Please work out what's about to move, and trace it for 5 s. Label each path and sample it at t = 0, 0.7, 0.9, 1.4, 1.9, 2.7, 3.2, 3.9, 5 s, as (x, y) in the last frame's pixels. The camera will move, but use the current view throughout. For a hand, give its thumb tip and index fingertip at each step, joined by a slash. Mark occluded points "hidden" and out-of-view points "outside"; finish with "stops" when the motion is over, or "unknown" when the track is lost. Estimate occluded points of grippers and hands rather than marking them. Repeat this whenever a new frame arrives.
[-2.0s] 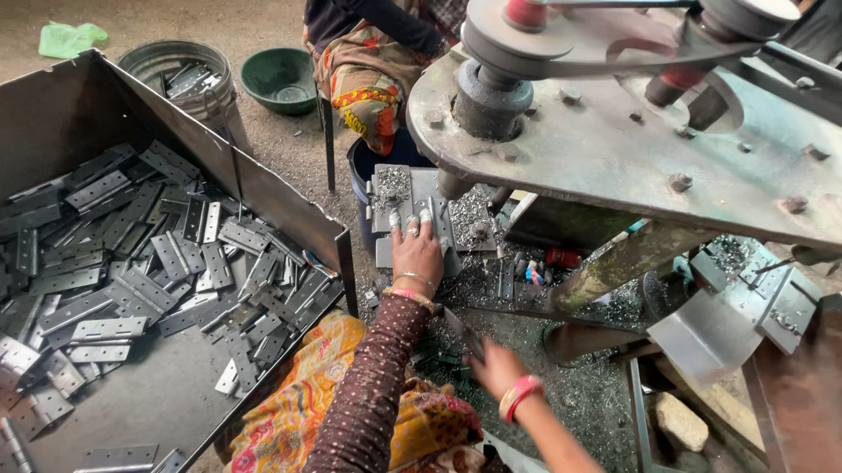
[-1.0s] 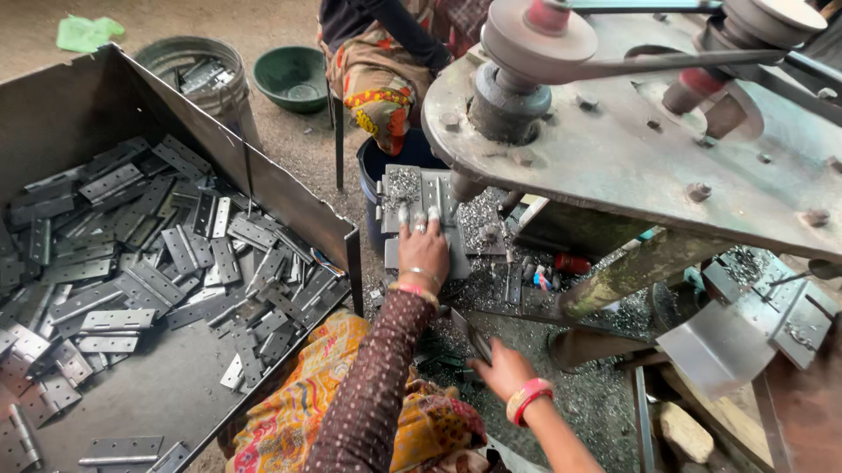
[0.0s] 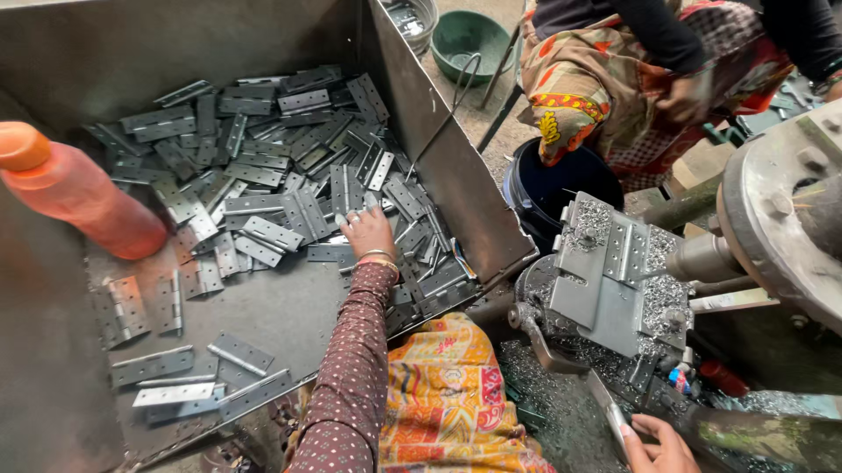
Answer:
metal lever handle: (610, 410) (611, 410) (612, 413) (611, 410) (568, 408) (568, 405) (564, 409) (577, 395) (598, 402)
steel butt hinge: hidden (554, 250) (592, 296) (613, 318) (609, 290) (607, 279) (604, 263) (606, 260) (614, 310)
left hand: (378, 222)/(372, 207) (535, 279)/(535, 254) (578, 308)/(590, 295) (614, 370)/(597, 334) (605, 322)/(600, 305) (602, 310)/(594, 306) (601, 300)/(597, 286) (599, 302)/(590, 295) (606, 357)/(600, 342)
right hand: (626, 432)/(641, 421) (618, 429)/(627, 422) (615, 429)/(624, 420) (612, 423)/(623, 414) (560, 431)/(571, 428) (559, 435)/(575, 441) (557, 434)/(572, 434) (570, 425)/(590, 429) (615, 422)/(646, 413)

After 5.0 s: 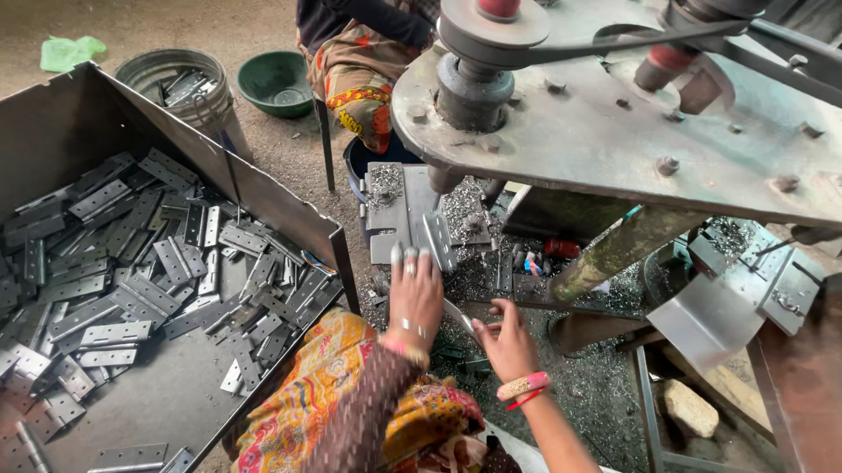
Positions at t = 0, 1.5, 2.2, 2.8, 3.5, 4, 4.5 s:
metal lever handle: (460, 318) (459, 342) (459, 338) (463, 346) (497, 323) (502, 328) (465, 316)
steel butt hinge: (438, 240) (425, 238) (417, 203) (424, 194) stops
steel butt hinge: (179, 260) (179, 260) (179, 260) (179, 260) (179, 260) (151, 258) (297, 241)
left hand: (435, 279)/(429, 270) (426, 260)/(424, 253) (422, 238)/(421, 233) (430, 240)/(429, 237) (217, 257)/(172, 245) (176, 266)/(169, 260) (297, 268)/(275, 251)
right hand: (477, 326)/(498, 306) (460, 371)/(477, 353) (460, 361)/(474, 356) (465, 369)/(479, 358) (519, 317)/(528, 309) (520, 323)/(530, 314) (478, 324)/(485, 316)

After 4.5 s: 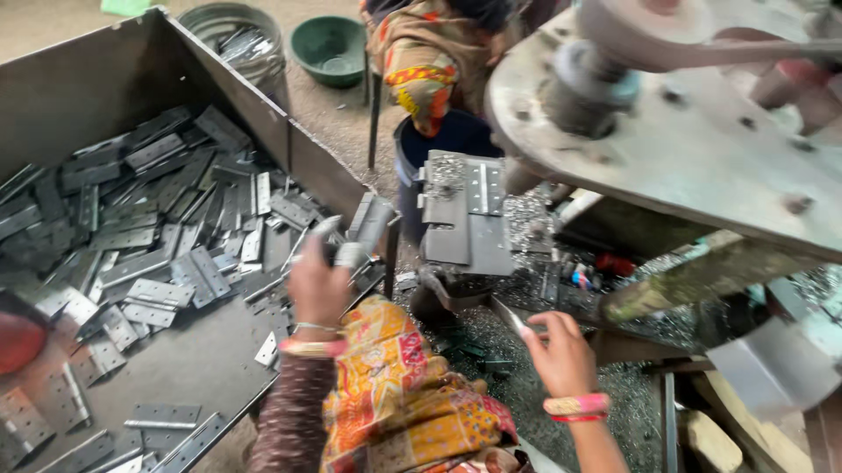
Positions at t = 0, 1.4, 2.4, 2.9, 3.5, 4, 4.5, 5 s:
metal lever handle: (513, 321) (493, 346) (495, 352) (493, 346) (520, 329) (511, 334) (501, 333) (503, 332)
steel butt hinge: (367, 226) (492, 230) (483, 207) (484, 187) (515, 278) (483, 238) (492, 229) (488, 214)
left hand: (352, 250)/(332, 229) (490, 254)/(479, 244) (485, 240)/(475, 237) (482, 228)/(475, 228) (498, 303)/(499, 285) (493, 257)/(478, 231) (491, 255)/(483, 232) (484, 246)/(483, 233)
right hand: (527, 331)/(534, 324) (496, 365)/(511, 361) (495, 373)/(508, 368) (496, 366)/(509, 364) (520, 338)/(535, 323) (521, 344)/(534, 332) (504, 360)/(517, 356) (507, 364)/(522, 363)

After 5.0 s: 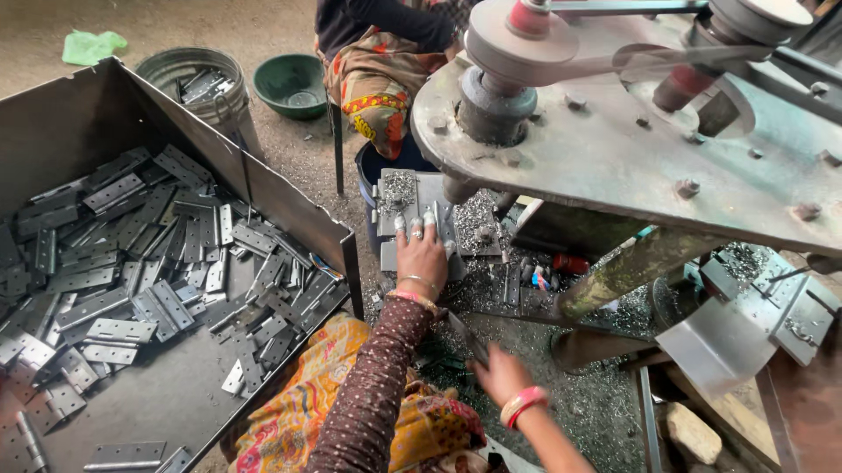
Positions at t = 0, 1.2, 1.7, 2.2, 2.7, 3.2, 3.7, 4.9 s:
metal lever handle: (468, 338) (466, 356) (485, 343) (505, 329) (481, 334) (482, 331) (491, 346) (491, 346)
steel butt hinge: (437, 223) (434, 203) stops
steel butt hinge: (121, 331) (121, 331) (121, 331) (121, 330) (382, 231) (432, 244) (423, 237) (423, 237)
left hand: (437, 254)/(436, 242) (442, 248)/(441, 243) (224, 289)/(211, 275) (158, 328)/(159, 325) (378, 261)/(379, 236) (416, 276)/(406, 242) (376, 374)/(464, 323) outside/(425, 378)

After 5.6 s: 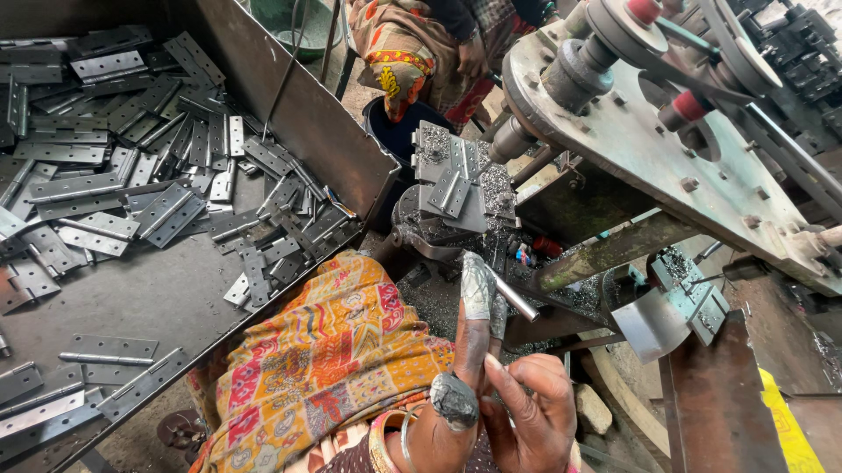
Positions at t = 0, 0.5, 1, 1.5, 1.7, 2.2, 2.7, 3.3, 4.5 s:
left hand: (486, 364)/(492, 293) (490, 364)/(500, 300) (490, 361)/(501, 300) (488, 359)/(501, 300) (492, 361)/(506, 302) (483, 349)/(497, 295) (466, 368)/(487, 300) (418, 380)/(493, 295) (402, 333)/(500, 293)
right hand: (479, 396)/(492, 363) (480, 395)/(494, 364) (481, 393)/(496, 358) (485, 395)/(502, 351) (481, 400)/(495, 362) (486, 394)/(501, 357) (491, 379)/(505, 344) (475, 390)/(476, 367) (468, 385)/(481, 346)

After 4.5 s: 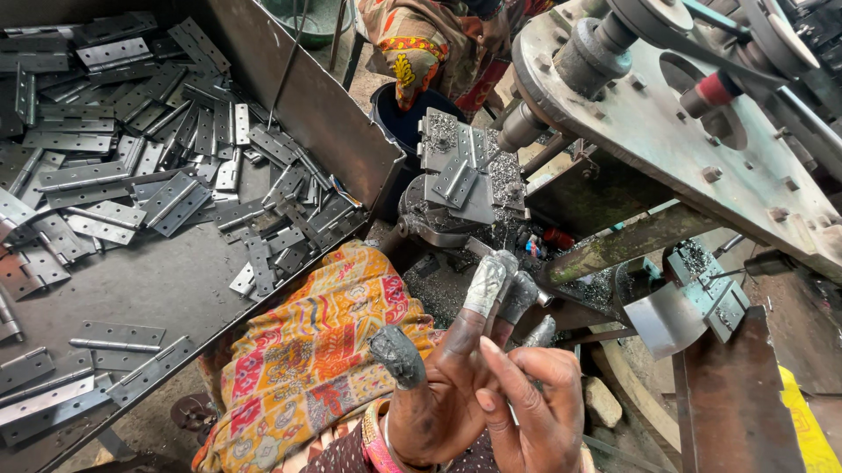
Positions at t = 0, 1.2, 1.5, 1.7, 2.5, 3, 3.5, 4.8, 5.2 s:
metal lever handle: (531, 286) (531, 286) (531, 286) (531, 286) (531, 286) (531, 286) (531, 286) (474, 301) (467, 309)
steel butt hinge: (455, 181) (455, 181) (455, 181) (455, 181) (455, 181) (455, 181) (455, 181) (466, 204) (470, 201)
left hand: (407, 333)/(510, 291) (410, 334)/(508, 296) (372, 339)/(493, 270) (375, 335)/(489, 269) (383, 337)/(494, 274) (380, 334)/(483, 274) (411, 273)/(427, 232) (469, 226)/(459, 218) (464, 228)/(459, 223)
right hand: (477, 387)/(490, 347) (460, 415)/(464, 370) (470, 412)/(485, 387) (496, 393)/(513, 363) (477, 422)/(488, 315) (460, 408)/(468, 317) (536, 299)/(551, 299) (465, 327)/(478, 321) (452, 335)/(462, 332)

